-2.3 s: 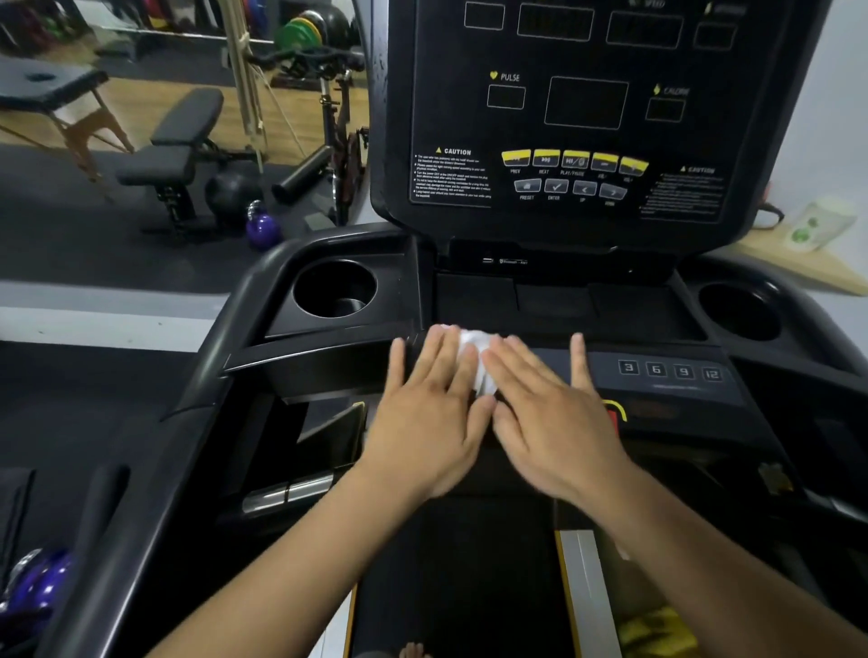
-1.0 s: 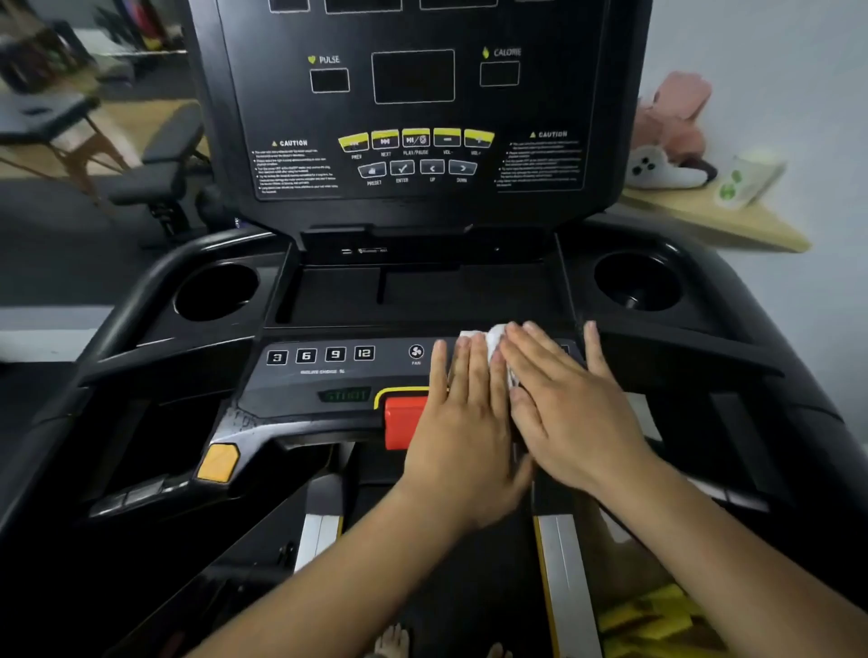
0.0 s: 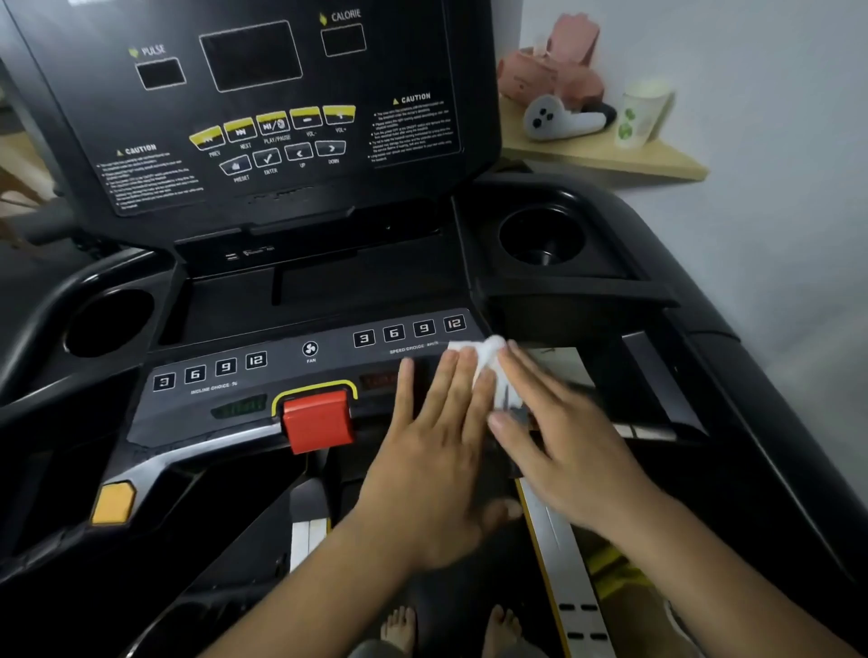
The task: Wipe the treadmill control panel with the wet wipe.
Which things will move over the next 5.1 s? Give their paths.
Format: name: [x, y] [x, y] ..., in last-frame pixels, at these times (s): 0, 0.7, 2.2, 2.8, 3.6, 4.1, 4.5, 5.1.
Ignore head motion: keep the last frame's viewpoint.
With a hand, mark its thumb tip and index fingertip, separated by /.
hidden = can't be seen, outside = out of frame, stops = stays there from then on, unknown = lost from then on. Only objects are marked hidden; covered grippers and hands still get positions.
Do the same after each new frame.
white wet wipe: [488, 366] [392, 350] [139, 380] [92, 466] [289, 353] [420, 323] [487, 362] [327, 347]
left hand: [518, 497]/[485, 368] [407, 437]/[385, 355] [164, 440]/[155, 383] [112, 540]/[104, 445] [319, 424]/[269, 340] [448, 397]/[420, 305] [539, 478]/[497, 358] [353, 425]/[309, 343]
right hand: [493, 415]/[500, 344] [397, 407]/[408, 348] [149, 399]/[161, 350] [95, 517]/[120, 445] [302, 393]/[325, 345] [429, 361]/[439, 313] [503, 396]/[503, 350] [311, 388]/[346, 333]

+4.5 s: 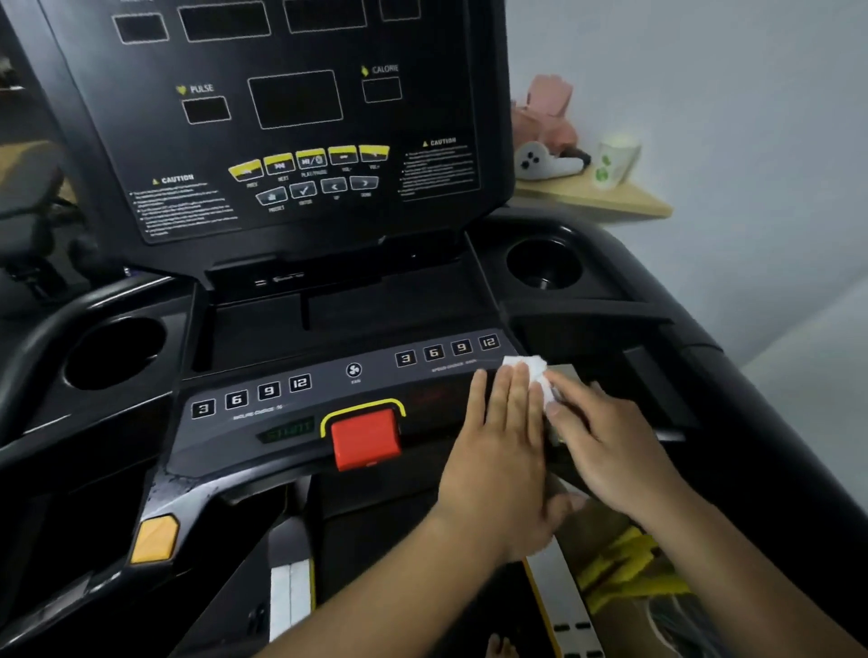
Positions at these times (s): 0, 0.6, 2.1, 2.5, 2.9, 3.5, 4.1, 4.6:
white wet wipe: [530, 376] [379, 367] [501, 330] [556, 408] [399, 368] [155, 416] [269, 396] [463, 331]
left hand: [589, 479]/[543, 371] [411, 440]/[358, 364] [517, 426]/[510, 327] [540, 491]/[549, 415] [421, 447]/[372, 376] [189, 487]/[168, 422] [296, 468]/[245, 391] [491, 412]/[466, 313]
right hand: [549, 406]/[538, 365] [375, 406]/[391, 353] [504, 354]/[501, 331] [564, 440]/[561, 404] [404, 405]/[424, 361] [148, 452]/[171, 386] [281, 446]/[304, 394] [484, 358]/[493, 329]

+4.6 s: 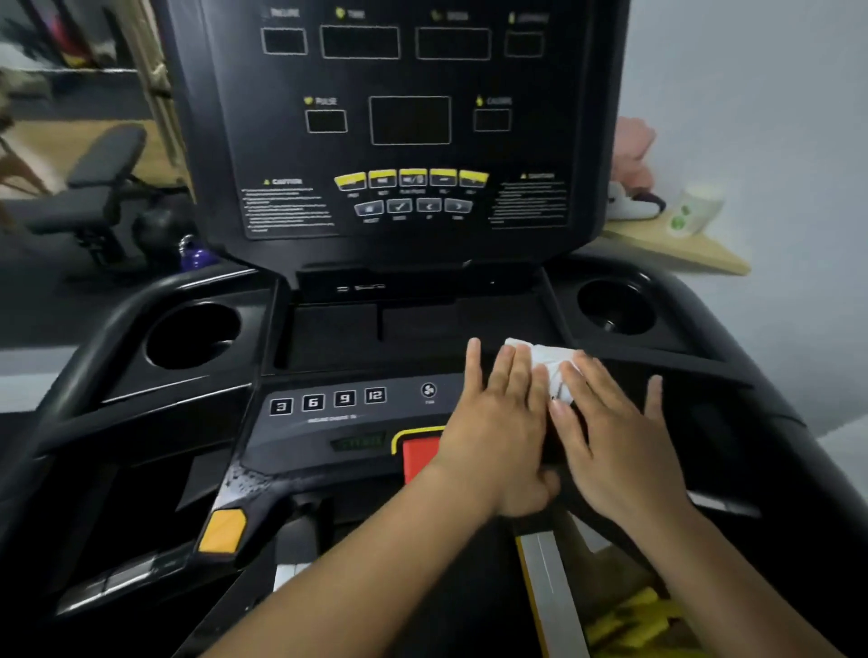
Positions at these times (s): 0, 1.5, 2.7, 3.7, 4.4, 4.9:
white wet wipe: [545, 366] [338, 393] [531, 368] [402, 389] [288, 474] [558, 396]
left hand: [567, 454]/[553, 349] [377, 466]/[322, 400] [569, 459]/[526, 355] [434, 452]/[378, 379] [305, 553]/[279, 476] [559, 462]/[552, 385]
right hand: [569, 398]/[571, 368] [337, 429]/[344, 376] [547, 399]/[542, 361] [403, 427]/[413, 376] [305, 517]/[316, 461] [573, 439]/[577, 400]

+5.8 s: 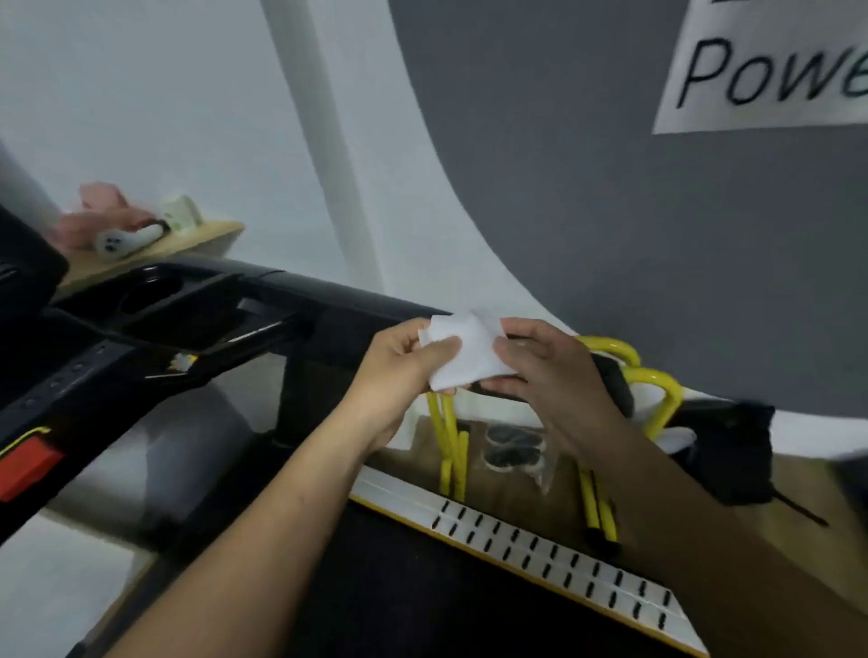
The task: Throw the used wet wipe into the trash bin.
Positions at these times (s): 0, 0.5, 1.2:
white wet wipe: [465, 350] [833, 451] [830, 393]
left hand: [469, 348]/[480, 341] [822, 447]/[866, 427] [802, 393]/[810, 385]
right hand: [511, 346]/[512, 330] [867, 442]/[867, 424] [856, 406]/[861, 400]

